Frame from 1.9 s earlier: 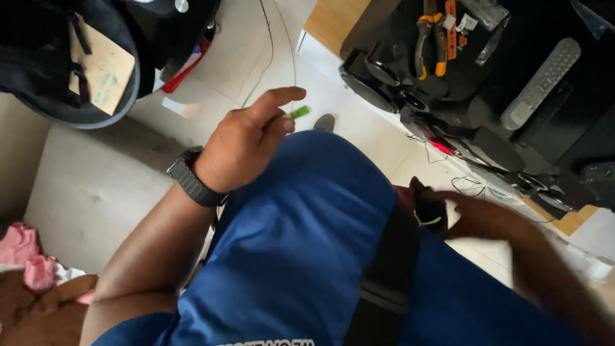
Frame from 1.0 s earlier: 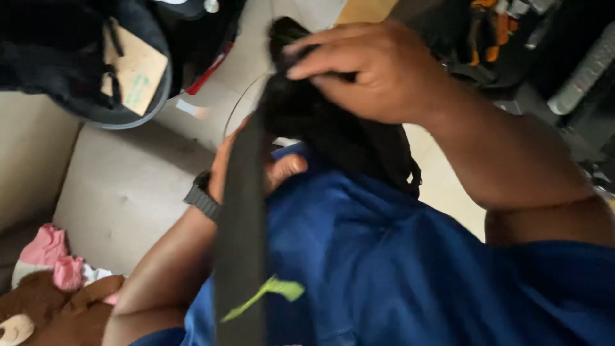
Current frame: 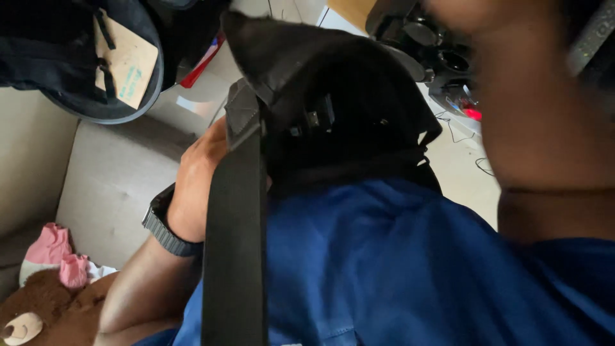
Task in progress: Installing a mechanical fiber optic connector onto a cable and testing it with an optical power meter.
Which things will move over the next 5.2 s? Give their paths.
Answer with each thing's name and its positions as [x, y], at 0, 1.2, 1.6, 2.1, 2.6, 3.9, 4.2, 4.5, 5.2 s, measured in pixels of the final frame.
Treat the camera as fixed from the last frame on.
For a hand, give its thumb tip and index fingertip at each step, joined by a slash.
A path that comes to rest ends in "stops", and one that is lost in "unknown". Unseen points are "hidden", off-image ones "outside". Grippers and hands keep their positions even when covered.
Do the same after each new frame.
fiber cable with green connector: hidden hidden hidden hidden hidden [401, 39] [509, 109] [495, 121] [423, 24]
left hand: [264, 175]/[262, 150] [263, 175]/[261, 111] [271, 180]/[273, 131] [277, 160]/[278, 135] [278, 168]/[274, 164] [377, 109]/[379, 66] [464, 103]/[488, 122] [455, 122]/[453, 114] [384, 102]/[392, 44]

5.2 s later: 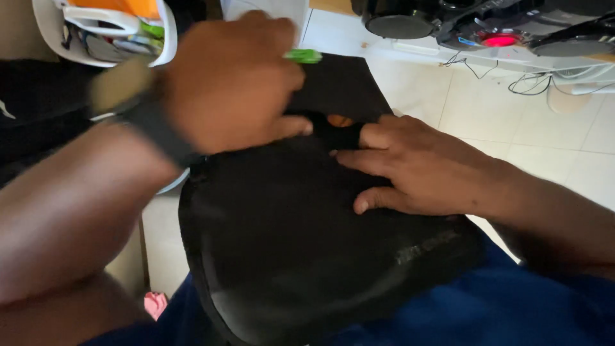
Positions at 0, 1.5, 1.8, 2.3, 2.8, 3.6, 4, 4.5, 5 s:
fiber cable with green connector: [302, 57] [215, 81] [216, 94] [190, 74] [149, 99] [231, 108] [217, 109] [243, 122] [250, 121]
orange and grey optical power meter: [339, 120] [317, 85] [310, 112] [278, 64] [312, 57] [325, 98] [313, 118] stops
left hand: [300, 123]/[285, 79] [280, 120]/[266, 98] [273, 145]/[270, 115] [254, 126]/[255, 109] [172, 117]/[141, 64] [212, 121]/[206, 106] [200, 122]/[192, 114] [211, 132]/[221, 113] [221, 124]/[233, 112]
right hand: [358, 211]/[337, 155] [373, 87]/[347, 30] [382, 89]/[336, 50] [347, 65]/[276, 11] [339, 37]/[303, 17] [344, 110]/[325, 59] [336, 149]/[307, 89] [337, 139]/[308, 100] [334, 139]/[304, 100]

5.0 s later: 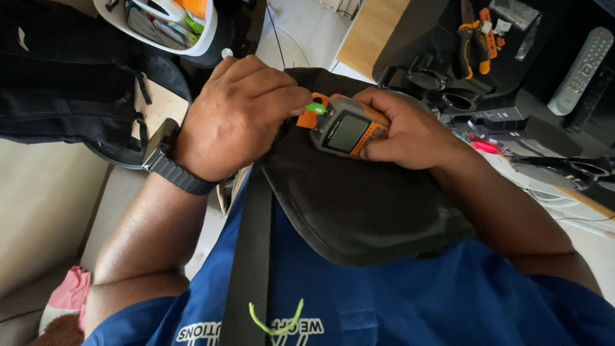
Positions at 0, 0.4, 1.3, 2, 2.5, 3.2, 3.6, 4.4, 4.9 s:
fiber cable with green connector: [314, 108] [316, 108] [319, 108] [316, 108] [315, 105] [318, 47] [315, 71] [319, 66] [280, 27]
orange and grey optical power meter: [349, 129] [349, 129] [350, 127] [358, 124] [352, 123] [348, 99] [343, 118] stops
left hand: [288, 103]/[305, 95] [289, 104]/[308, 95] [292, 106]/[307, 97] [293, 107]/[308, 96] [294, 100]/[313, 90] [274, 73]/[262, 63] [293, 57]/[306, 39] [318, 69]/[315, 44] [267, 26]/[272, 15]
right hand: [365, 151]/[349, 112] [365, 152]/[348, 113] [367, 153]/[350, 111] [370, 161]/[356, 99] [361, 161]/[350, 100] [354, 137]/[350, 85] [353, 147]/[346, 102] stops

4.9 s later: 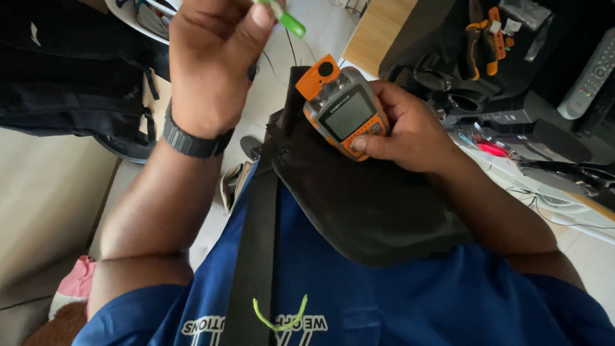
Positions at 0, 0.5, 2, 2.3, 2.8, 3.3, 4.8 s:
fiber cable with green connector: [283, 17] [305, 59] [338, 74] [347, 71] [377, 67] [380, 74] [381, 81]
orange and grey optical power meter: [347, 114] [345, 117] [328, 132] [331, 132] [343, 124] [345, 126] [346, 129]
left hand: [270, 16]/[275, 5] [297, 61]/[297, 32] [332, 42]/[361, 54] [335, 40]/[367, 59] [342, 92]/[365, 84] [346, 98]/[367, 86] [355, 121]/[363, 101]
right hand: [358, 142]/[351, 99] [356, 147]/[344, 95] [396, 61]/[394, 50] [357, 31]/[351, 33] [395, 40]/[395, 37] [397, 47]/[397, 50] [398, 54]/[395, 54]

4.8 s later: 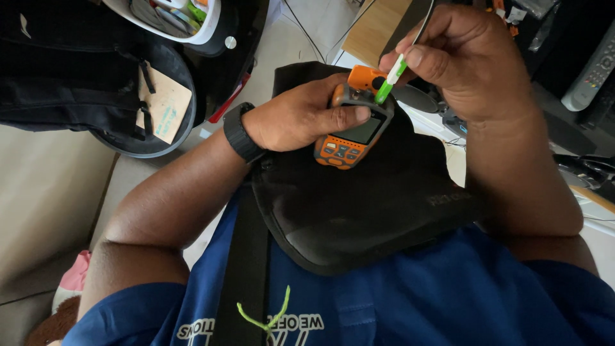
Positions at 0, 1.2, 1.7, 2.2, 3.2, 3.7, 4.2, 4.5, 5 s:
fiber cable with green connector: [392, 77] [416, 46] [399, 63] [397, 70] [389, 69] [388, 66] [407, 55] [401, 69] [399, 79]
left hand: [363, 117]/[370, 97] [340, 71]/[366, 79] [349, 77]/[377, 84] [350, 80]/[375, 91] [355, 99]/[369, 89] [367, 123]/[373, 103] [365, 123]/[375, 102] [363, 136]/[378, 99] [359, 145]/[376, 97]
right hand: [411, 49]/[408, 49] [424, 34]/[429, 22] [404, 48]/[412, 37] [401, 64]/[408, 47] [395, 65]/[405, 51] [396, 61]/[406, 46] [414, 42]/[425, 25] [409, 58]/[418, 46] [405, 75]/[419, 60]

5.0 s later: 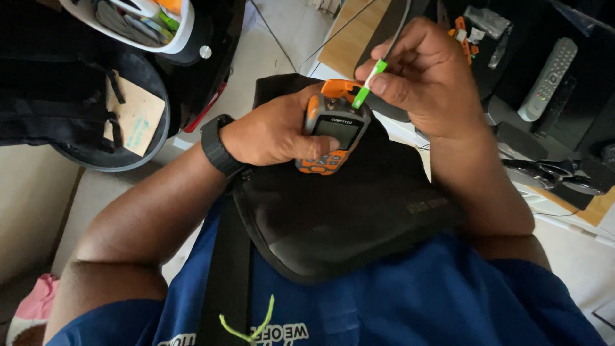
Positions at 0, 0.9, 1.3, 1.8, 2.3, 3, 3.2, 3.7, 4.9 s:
fiber cable with green connector: [369, 84] [368, 93] [368, 107] [370, 105] [369, 91] [414, 25] [373, 62] [343, 7] outside
orange and grey optical power meter: [333, 134] [336, 133] [336, 137] [337, 137] [335, 133] [313, 106] [314, 111] [328, 78] [372, 146]
left hand: [335, 149]/[349, 101] [334, 160]/[350, 107] [335, 168]/[350, 135] [336, 167]/[357, 122] [336, 159]/[351, 117] [321, 115]/[330, 77] [316, 107]/[330, 67] [338, 84]/[326, 65] [349, 13]/[326, 34]
right hand: [374, 79]/[386, 64] [375, 92]/[393, 75] [374, 110]/[392, 92] [375, 106]/[391, 86] [374, 92]/[390, 77] [418, 7]/[412, 0] [358, 65]/[349, 51] [365, 70]/[360, 30] [378, 167]/[375, 142]

